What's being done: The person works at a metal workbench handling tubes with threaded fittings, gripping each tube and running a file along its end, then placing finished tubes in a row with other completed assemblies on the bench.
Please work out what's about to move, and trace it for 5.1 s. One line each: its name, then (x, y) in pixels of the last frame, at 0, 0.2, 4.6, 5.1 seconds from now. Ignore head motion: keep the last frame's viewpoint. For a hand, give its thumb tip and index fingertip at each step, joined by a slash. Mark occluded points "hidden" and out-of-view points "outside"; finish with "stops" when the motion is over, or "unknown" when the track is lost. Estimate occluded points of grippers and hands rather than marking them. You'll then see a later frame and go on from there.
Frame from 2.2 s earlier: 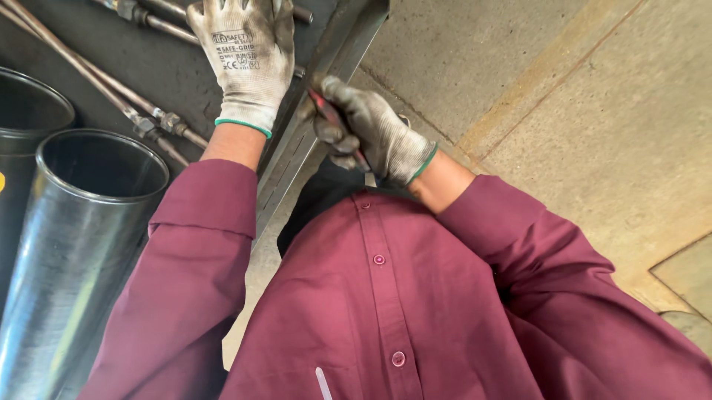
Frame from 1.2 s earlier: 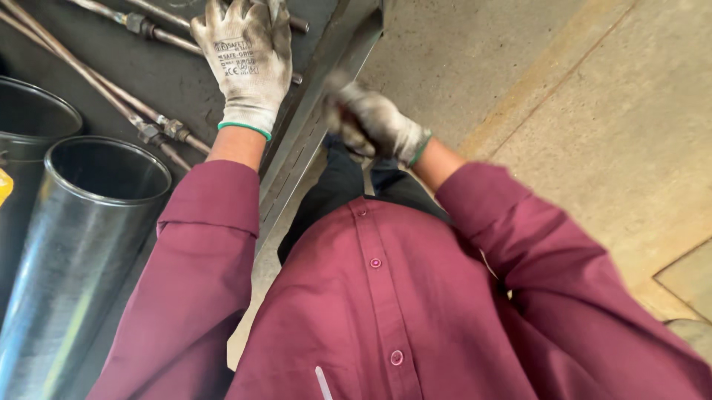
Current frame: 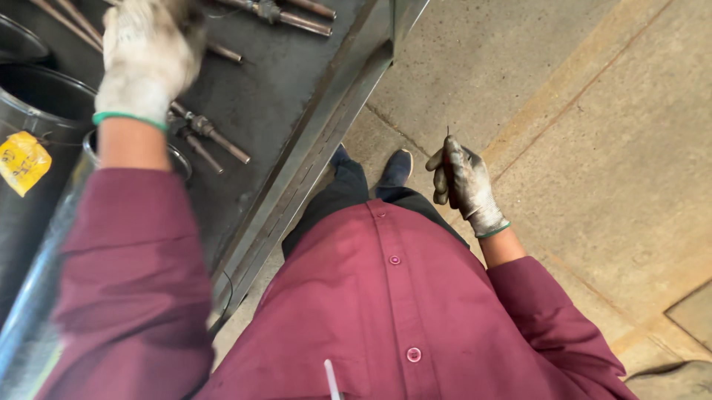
red-handled deburring tool: (449, 172) (442, 177) (466, 190) (457, 174)
thin tube with threaded fittings: (122, 7) (133, 11) (193, 16) (248, 22)
left hand: (202, 24)/(175, 5) (213, 45)/(209, 50) (286, 80)/(231, 35) unknown
right hand: (452, 137)/(432, 167) (442, 141)/(426, 169) (476, 154)/(453, 181) (458, 135)/(440, 167)

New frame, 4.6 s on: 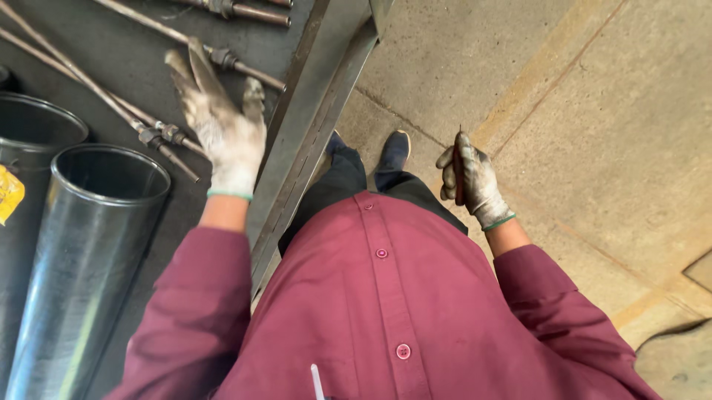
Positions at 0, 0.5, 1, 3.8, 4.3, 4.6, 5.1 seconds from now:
red-handled deburring tool: (458, 171) (446, 157) (443, 160) hidden hidden (340, 92) (427, 164)
thin tube with threaded fittings: (145, 21) (206, 20) (256, 19) hidden hidden hidden hidden
thin tube with threaded fittings: (69, 66) (69, 66) (73, 90) hidden (179, 55) (147, 47) (104, 38)
right hand: (465, 133)/(444, 164) (443, 115)/(429, 151) (435, 121)/(425, 154) (307, 114)/(303, 73) (301, 93)/(319, 102) (353, 51)/(332, 105) (432, 122)/(412, 157)

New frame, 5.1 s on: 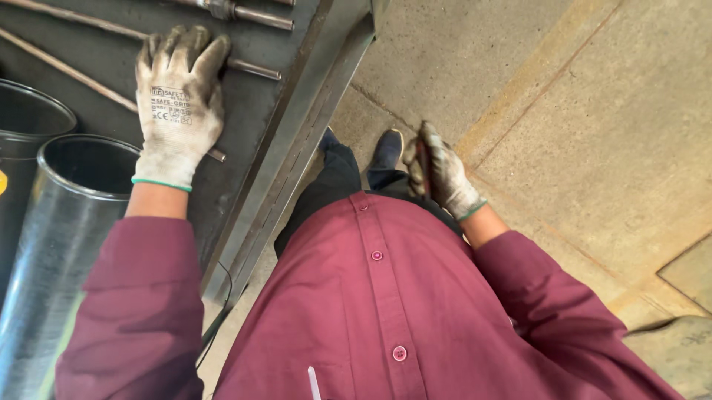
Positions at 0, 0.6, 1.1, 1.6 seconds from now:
red-handled deburring tool: (425, 164) (430, 157) (421, 150) (411, 153)
thin tube with threaded fittings: (106, 26) (128, 21) stops
thin tube with threaded fittings: (72, 74) (72, 74) (54, 81) (65, 79)
left hand: (216, 85)/(220, 48) (203, 59)/(195, 36) (210, 120)/(212, 108) (246, 51)/(213, 15)
right hand: (432, 123)/(410, 157) (439, 114)/(416, 150) (423, 105)/(407, 144) (405, 111)/(389, 144)

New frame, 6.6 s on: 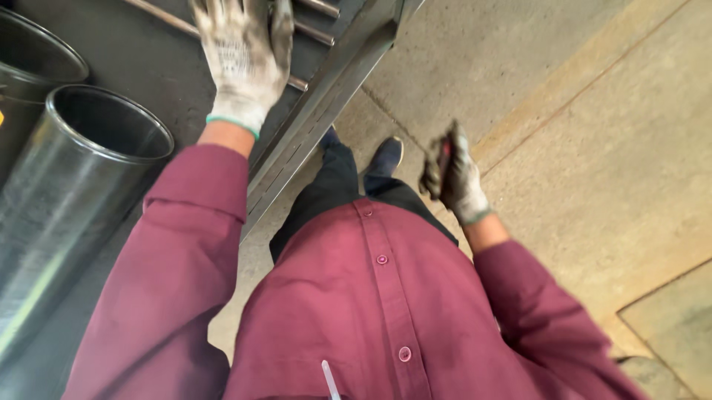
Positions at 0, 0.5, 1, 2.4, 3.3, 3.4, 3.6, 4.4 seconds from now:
red-handled deburring tool: (445, 158) (495, 182) (488, 179) outside outside stops
thin tube with threaded fittings: hidden (171, 3) (199, 1) outside stops
large straight steel pipe: (53, 228) (53, 228) (53, 228) (53, 228) outside outside outside hidden
right hand: (463, 124)/(436, 159) (521, 147)/(485, 172) (510, 138)/(475, 163) outside (229, 107)/(207, 90) (230, 109)/(207, 92) stops

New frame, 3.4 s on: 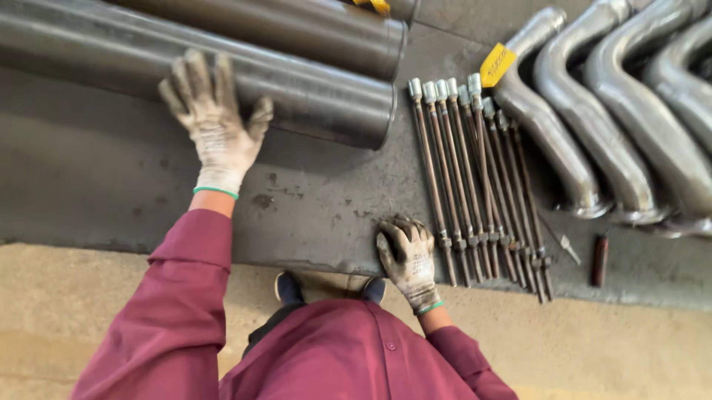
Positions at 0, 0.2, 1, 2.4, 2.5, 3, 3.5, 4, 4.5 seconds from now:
thin tube with threaded fittings: (429, 177) (429, 177) (429, 177) (342, 180) (336, 187) (337, 198) (338, 195) (327, 209) (329, 205)
large straight steel pipe: (178, 67) (201, 52) hidden hidden hidden hidden hidden hidden hidden
flat metal file: (550, 228) (550, 228) (550, 228) (550, 228) (550, 228) (550, 265) (551, 312) (293, 250) (296, 249)
left hand: (276, 99)/(230, 45) (266, 73)/(227, 22) unknown
right hand: (378, 240)/(383, 224) (379, 242)/(385, 225) (377, 242)/(385, 225) (409, 233)/(412, 220) (509, 229)/(511, 221) (554, 240)/(563, 231) (522, 314)/(525, 317) (324, 289)/(315, 264) (317, 276)/(311, 248)

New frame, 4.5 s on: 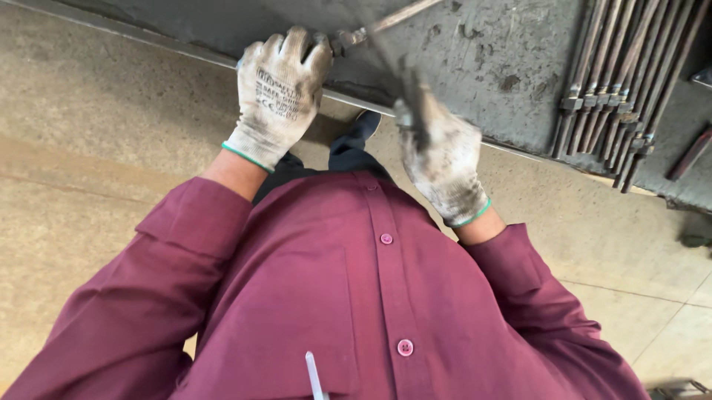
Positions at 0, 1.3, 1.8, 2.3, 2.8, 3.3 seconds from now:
thin tube with threaded fittings: (414, 9) (380, 11) (378, 13) (377, 14) (386, 6) (375, 15)
flat metal file: (387, 61) (384, 47) (368, 42) (368, 39) (362, 34) (385, 49)
left hand: (312, 78)/(322, 46) (320, 57)/(319, 42) (326, 55)/(319, 48) (317, 63)/(321, 48) (319, 59)/(318, 44) (298, 80)/(294, 43)
right hand: (402, 107)/(413, 62) (400, 91)/(416, 47) (403, 83)/(405, 37) (390, 85)/(401, 42) (390, 84)/(397, 42) (394, 88)/(406, 51)

